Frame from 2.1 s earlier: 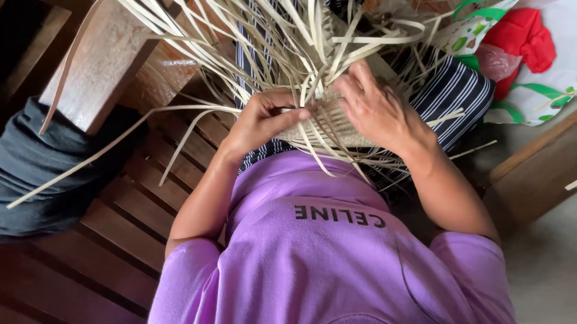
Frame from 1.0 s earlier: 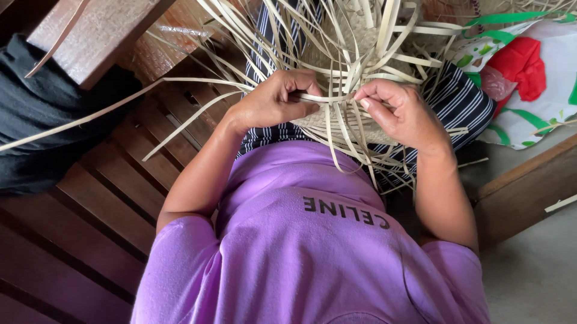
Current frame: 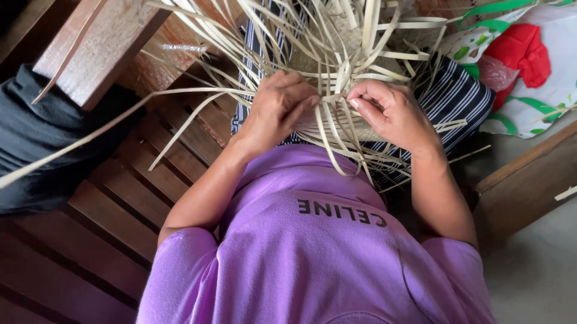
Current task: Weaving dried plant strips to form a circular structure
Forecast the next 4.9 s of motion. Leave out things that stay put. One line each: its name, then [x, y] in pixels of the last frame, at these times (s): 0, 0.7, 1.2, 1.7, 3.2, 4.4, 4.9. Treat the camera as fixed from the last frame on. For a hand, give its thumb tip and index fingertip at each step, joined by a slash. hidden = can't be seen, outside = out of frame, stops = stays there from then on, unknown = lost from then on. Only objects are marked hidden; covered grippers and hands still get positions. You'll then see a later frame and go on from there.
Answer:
left hand: [317, 101]/[317, 104] [334, 113]/[309, 126] [331, 109]/[318, 120] [329, 106]/[323, 114] [324, 102]/[336, 89] [300, 111]/[300, 111] [303, 123]/[304, 118]
right hand: [353, 100]/[348, 98] [344, 97]/[331, 100] [344, 104]/[338, 101] [352, 103]/[339, 97] [488, 126]/[509, 120] [341, 122]/[339, 118] [311, 138]/[309, 133]

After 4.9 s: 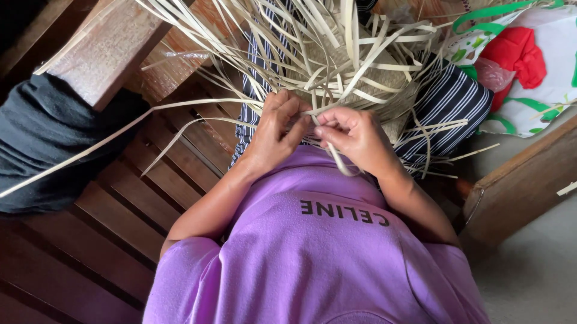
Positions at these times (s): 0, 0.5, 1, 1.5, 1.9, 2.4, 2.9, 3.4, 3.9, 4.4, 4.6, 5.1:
partly woven straw basket with loose strips: [348, 79] [346, 80] [349, 80] [351, 86] [354, 83] [353, 82] [351, 82] [356, 82] [363, 81] [362, 78] stops
left hand: [309, 120]/[310, 115] [312, 120]/[316, 115] [315, 124]/[316, 117] [309, 105]/[304, 116] [321, 108]/[318, 119] [320, 113]/[319, 120] [318, 112]/[315, 118] [327, 110]/[323, 116] [328, 108]/[321, 113] [335, 116]/[327, 117] [331, 108]/[325, 111] [339, 113]/[332, 117]
right hand: [317, 135]/[315, 130] [326, 123]/[315, 118] [331, 110]/[332, 112] [425, 56]/[429, 61] [359, 111]/[350, 111] [357, 118]/[342, 115] [323, 127]/[324, 128] [363, 131]/[364, 126] [332, 127]/[334, 138] [354, 101]/[343, 98] [354, 99]/[346, 92] [332, 98]/[332, 96]

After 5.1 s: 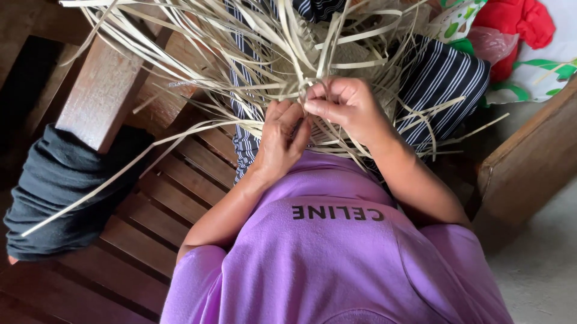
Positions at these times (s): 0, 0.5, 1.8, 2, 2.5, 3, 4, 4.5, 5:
partly woven straw basket with loose strips: [328, 77] [330, 78] [334, 80] [334, 80] [332, 81] [335, 79] [332, 81] [333, 83] [347, 91]
left hand: [313, 118]/[307, 123] [311, 119]/[308, 125] [314, 112]/[305, 121] [315, 117]/[307, 125] [317, 119]/[304, 124] [320, 122]/[308, 125] [316, 109]/[312, 106] [322, 115]/[312, 116] [326, 116]/[318, 115]
right hand: [303, 105]/[303, 103] [316, 102]/[304, 83] [322, 128]/[324, 133] [329, 115]/[324, 119] [319, 100]/[307, 89] [315, 108]/[315, 107] [325, 130]/[327, 130] [327, 104]/[326, 97] [331, 95]/[332, 89]

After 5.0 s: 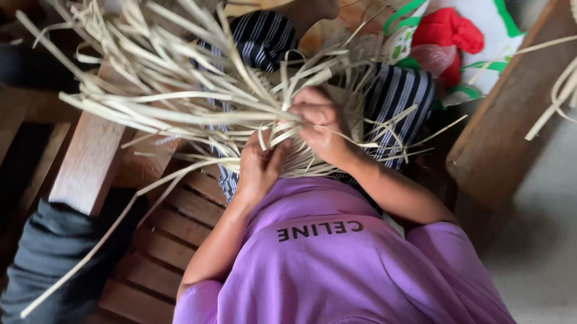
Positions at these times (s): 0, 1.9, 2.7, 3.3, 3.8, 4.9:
partly woven straw basket with loose strips: [302, 119] outside [350, 47] [372, 29] [357, 45] [366, 37]
left hand: [290, 143]/[283, 144] outside/[405, 9] [341, 91]/[328, 89] [327, 56]/[316, 80] [335, 64]/[324, 62] [331, 26]/[343, 6]
right hand: [289, 125]/[288, 119] outside [352, 86]/[349, 50] outside [345, 53]/[341, 42] [335, 66]/[332, 56]

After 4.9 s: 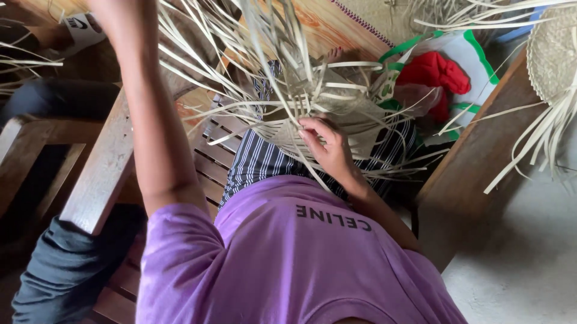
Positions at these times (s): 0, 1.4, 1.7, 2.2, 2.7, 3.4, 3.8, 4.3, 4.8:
partly woven straw basket with loose strips: [323, 112] [314, 119] [310, 117] [314, 117] [321, 121] [326, 122] [332, 119] [322, 116] [311, 116]
left hand: [291, 107]/[297, 97] [278, 130]/[280, 138] [276, 138]/[276, 145] [292, 132]/[287, 130] [288, 137]/[289, 140] [292, 141]/[292, 143] [301, 139]/[302, 144] [299, 139]/[302, 145] [294, 145]/[294, 140]
right hand: [301, 129]/[299, 121] [307, 140]/[302, 138] [286, 157]/[282, 156] [301, 138]/[303, 135] [358, 109]/[360, 108] [406, 105]/[408, 100] [303, 158]/[305, 155] [311, 151]/[307, 147] [303, 143]/[297, 142]

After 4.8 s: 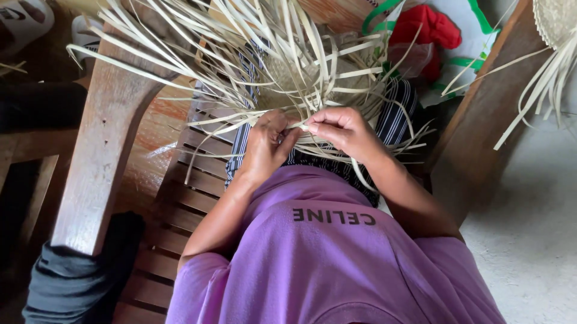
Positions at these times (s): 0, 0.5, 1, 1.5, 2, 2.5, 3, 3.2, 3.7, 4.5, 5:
partly woven straw basket with loose strips: [316, 95] [336, 85] [346, 89] [347, 85] [342, 78] [338, 86] [337, 87] [336, 87] [333, 85] [320, 86] [317, 85]
left hand: [301, 129]/[300, 124] [329, 109]/[321, 110] [339, 98]/[333, 104] [331, 106]/[326, 107] [325, 108]/[326, 110] [314, 116]/[315, 115] [306, 115]/[303, 118] [302, 115]/[299, 117] [292, 115]/[289, 112] [287, 112]/[289, 116] [294, 124]/[292, 118]
right hand: [310, 126]/[303, 126] [333, 119]/[331, 108] [380, 68]/[380, 64] [488, 63]/[483, 46] [334, 114]/[331, 113] [325, 119]/[325, 114] [314, 121]/[310, 123] [309, 124]/[309, 123] [310, 119]/[307, 117] [309, 135]/[301, 126] [300, 126]/[293, 121]

